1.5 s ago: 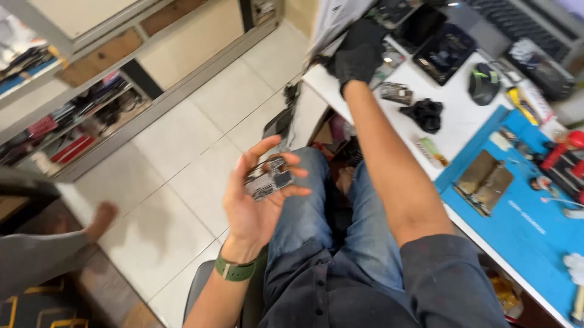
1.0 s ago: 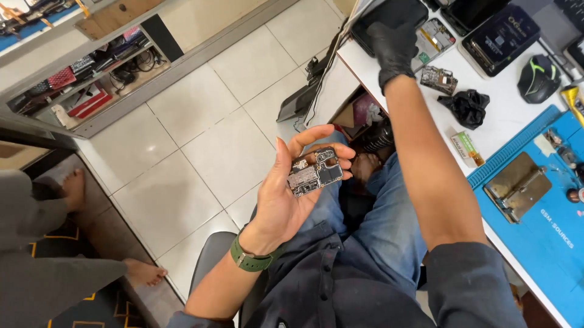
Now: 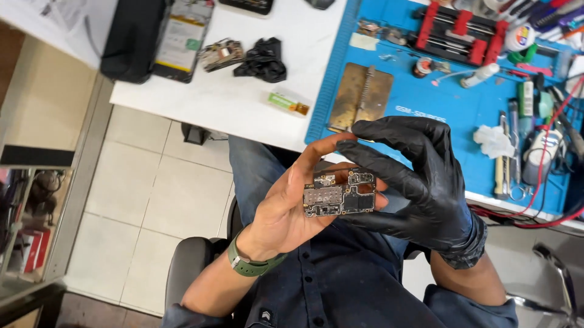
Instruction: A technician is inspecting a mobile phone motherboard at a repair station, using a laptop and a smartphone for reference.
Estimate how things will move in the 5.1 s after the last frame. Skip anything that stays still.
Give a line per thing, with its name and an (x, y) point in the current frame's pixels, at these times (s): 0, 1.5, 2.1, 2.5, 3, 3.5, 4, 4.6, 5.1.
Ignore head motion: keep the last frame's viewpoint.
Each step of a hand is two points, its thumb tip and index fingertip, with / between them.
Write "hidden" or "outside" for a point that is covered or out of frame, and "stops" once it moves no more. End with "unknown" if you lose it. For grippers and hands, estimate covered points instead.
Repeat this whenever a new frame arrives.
phone motherboard: (339, 193) (379, 165) (365, 160) (403, 125) (401, 123) (417, 131) (396, 135) (366, 131) outside
brass circuit board holder: (361, 98) (361, 98) (361, 98) (361, 98) (362, 99) (389, 111) stops
left hand: (298, 177)/(349, 134) (368, 176)/(348, 125) (342, 150)/(370, 132) (335, 142)/(331, 117) (346, 128)/(347, 122) (385, 140)/(383, 140) (382, 146)/(387, 101) (341, 125)/(372, 108) outside
right hand: (341, 206)/(351, 146) (388, 179)/(406, 131) (368, 172)/(380, 128) (402, 143)/(420, 105) (399, 139)/(421, 101) (413, 144)/(440, 103) (390, 149)/(408, 110) (368, 157)/(380, 103) (122, 30)/outside

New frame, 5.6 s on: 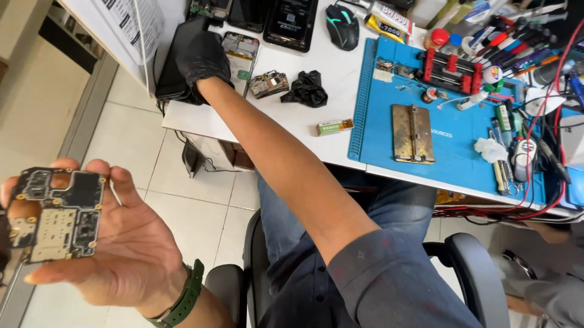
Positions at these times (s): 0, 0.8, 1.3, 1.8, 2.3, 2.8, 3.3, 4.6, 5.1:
phone motherboard: (57, 214) (408, 114) (348, 111) (224, 94) (214, 88) (222, 86) (223, 86) (205, 101) (204, 97)
smartphone in black case: (181, 64) (442, 117) (369, 98) (258, 76) (248, 73) (254, 73) (255, 72) (238, 94) (237, 89)
left hand: (28, 279)/(15, 197) (388, 117)/(402, 92) (325, 122)/(340, 89) (201, 113)/(214, 76) (192, 103)/(204, 73) (198, 99)/(213, 73) (199, 99)/(214, 71) (181, 111)/(197, 92) unknown
right hand: (173, 47)/(193, 40) (460, 125)/(458, 104) (390, 99)/(392, 68) (321, 18)/outside (324, 25)/(330, 2) (325, 25)/(328, 5) (323, 26)/(330, 3) outside outside

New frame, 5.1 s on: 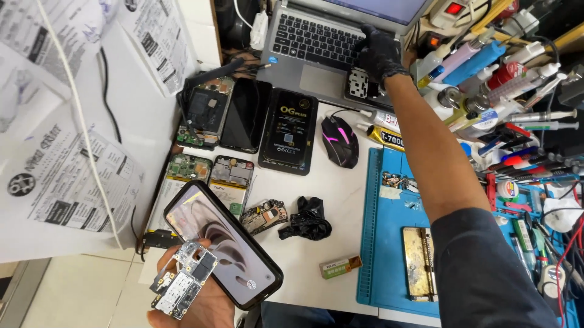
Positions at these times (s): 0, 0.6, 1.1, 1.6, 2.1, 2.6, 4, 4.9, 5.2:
phone motherboard: (190, 286) (188, 284) (186, 283) (183, 279) (183, 279) (183, 300) (184, 277) (193, 290) (197, 302)
smartphone in black case: (232, 252) (229, 250) (226, 248) (222, 244) (222, 244) (226, 259) (220, 241) (234, 253) (240, 262)
right hand: (361, 49)/(357, 24) (370, 52)/(364, 22) (368, 54)/(357, 24) (352, 61)/(343, 35) (352, 50)/(344, 20) (341, 113)/(340, 92) (315, 34)/(297, 1) (388, 58)/(379, 41) (367, 75)/(357, 55)

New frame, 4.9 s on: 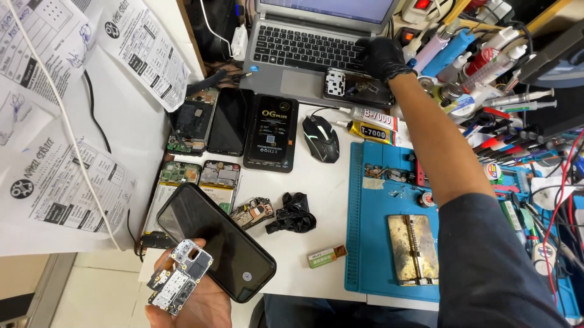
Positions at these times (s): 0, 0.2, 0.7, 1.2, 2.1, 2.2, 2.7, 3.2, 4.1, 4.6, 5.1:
phone motherboard: (179, 277) (180, 285) outside outside outside (240, 324) (224, 323) (222, 316) (224, 311) stops
smartphone in black case: (216, 242) (220, 249) (252, 312) (280, 314) (281, 292) (281, 288) (265, 283) (262, 279) stops
left hand: (151, 301)/(176, 250) (147, 315)/(177, 258) outside/(194, 326) outside/(228, 308) outside/(240, 285) outside/(240, 281) outside/(221, 284) outside/(220, 280) outside/(221, 276) stops
right hand: (363, 57)/(353, 42) (341, 74)/(329, 56) (307, 140)/(312, 114) (303, 142)/(306, 117) (305, 142)/(307, 117) stops

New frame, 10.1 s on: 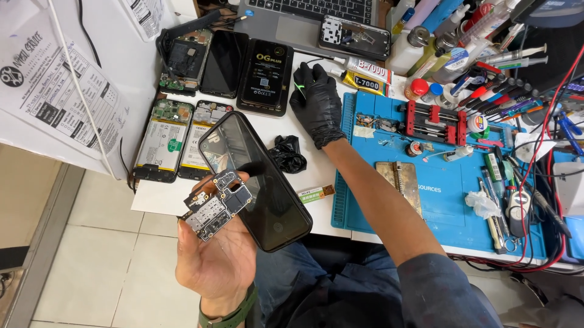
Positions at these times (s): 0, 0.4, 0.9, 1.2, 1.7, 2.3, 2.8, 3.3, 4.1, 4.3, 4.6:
phone motherboard: (217, 205) (219, 204) (220, 203) (216, 185) (196, 180) (204, 180) (213, 181) (221, 185) stops
smartphone in black case: (255, 181) (257, 180) (257, 179) (255, 170) (232, 162) (237, 163) (246, 165) (252, 170) (252, 172) stops
left hand: (183, 225)/(213, 180) (185, 224)/(216, 180) (185, 221)/(217, 180) (183, 199)/(214, 168) (163, 192)/(195, 163) (173, 193)/(204, 160) (183, 195)/(212, 163) (190, 199)/(224, 162) (187, 201)/(221, 164) (189, 203)/(222, 164) (192, 201)/(225, 165)

